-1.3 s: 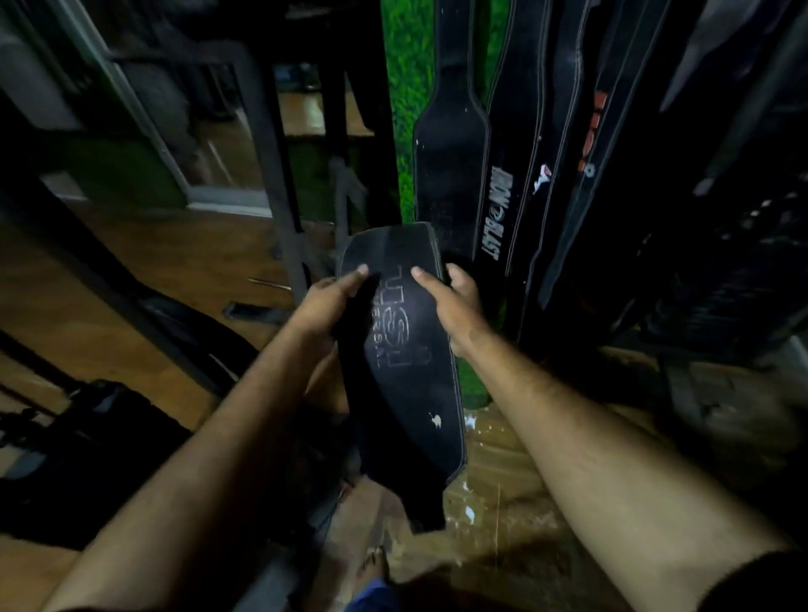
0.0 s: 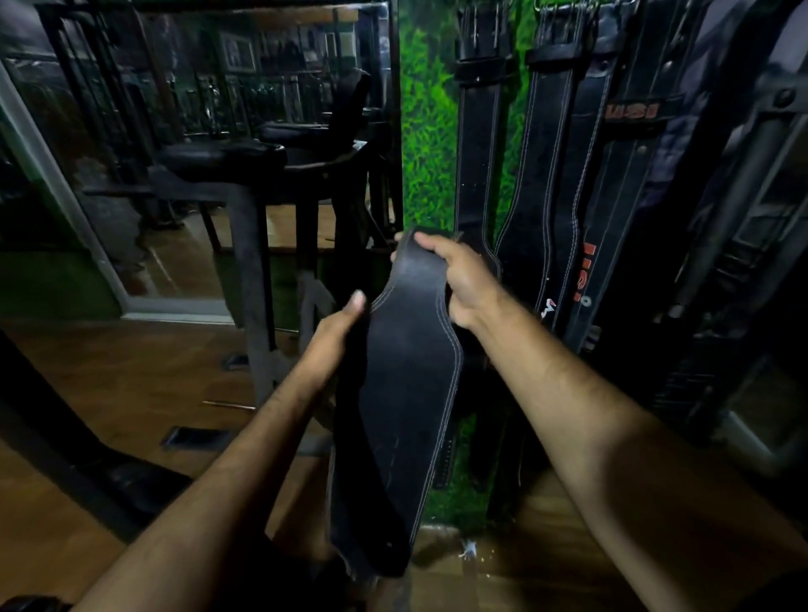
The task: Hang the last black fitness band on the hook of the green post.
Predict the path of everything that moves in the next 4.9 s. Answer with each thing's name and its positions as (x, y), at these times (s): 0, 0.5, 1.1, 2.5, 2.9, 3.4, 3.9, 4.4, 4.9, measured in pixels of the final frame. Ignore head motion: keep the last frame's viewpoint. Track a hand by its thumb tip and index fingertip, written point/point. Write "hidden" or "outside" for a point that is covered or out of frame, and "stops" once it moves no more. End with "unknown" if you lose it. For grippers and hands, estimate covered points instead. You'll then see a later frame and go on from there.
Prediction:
black leather weightlifting belt: (398, 404) (432, 412) (494, 393) (490, 373) (494, 387) (488, 389) (472, 391) (454, 402) (445, 405)
left hand: (368, 293)/(386, 326) (413, 243)/(415, 251) (479, 236)/(473, 247) (484, 225)/(480, 248) (472, 339)/(462, 359) (479, 215)/(472, 249) (467, 197)/(467, 218) (422, 211)/(434, 224) (431, 218)/(442, 232)
right hand: (417, 240)/(398, 245) (405, 332)/(391, 324) (494, 212)/(490, 226) (506, 184)/(509, 204) (500, 192)/(503, 215) (481, 210)/(502, 241) (456, 310)/(453, 322) (436, 327)/(473, 345) (419, 416)/(431, 409)

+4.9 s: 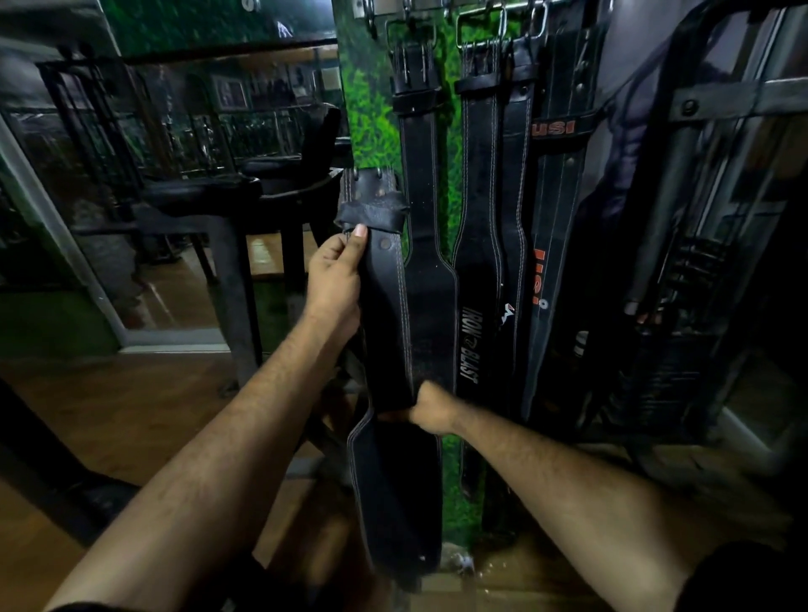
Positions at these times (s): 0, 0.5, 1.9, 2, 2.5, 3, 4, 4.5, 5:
black leather weightlifting belt: (391, 404) (370, 403) (412, 325) (412, 316) (380, 267) (385, 273) (392, 294) (391, 312) (398, 309)
left hand: (364, 234)/(373, 246) (342, 239)/(353, 237) (376, 124)/(375, 138) (376, 117)/(377, 124) (356, 25)/(363, 37) (358, 74)/(362, 81) (387, 281)/(382, 287) (391, 389)/(388, 377) (387, 453)/(382, 454)
right hand: (373, 418)/(390, 412) (359, 206)/(356, 219) (392, 141)/(412, 120) (393, 127)/(404, 128) (377, 33)/(392, 66) (377, 67)/(385, 67) (399, 288)/(404, 289) (398, 366)/(413, 368) (418, 455)/(438, 458)

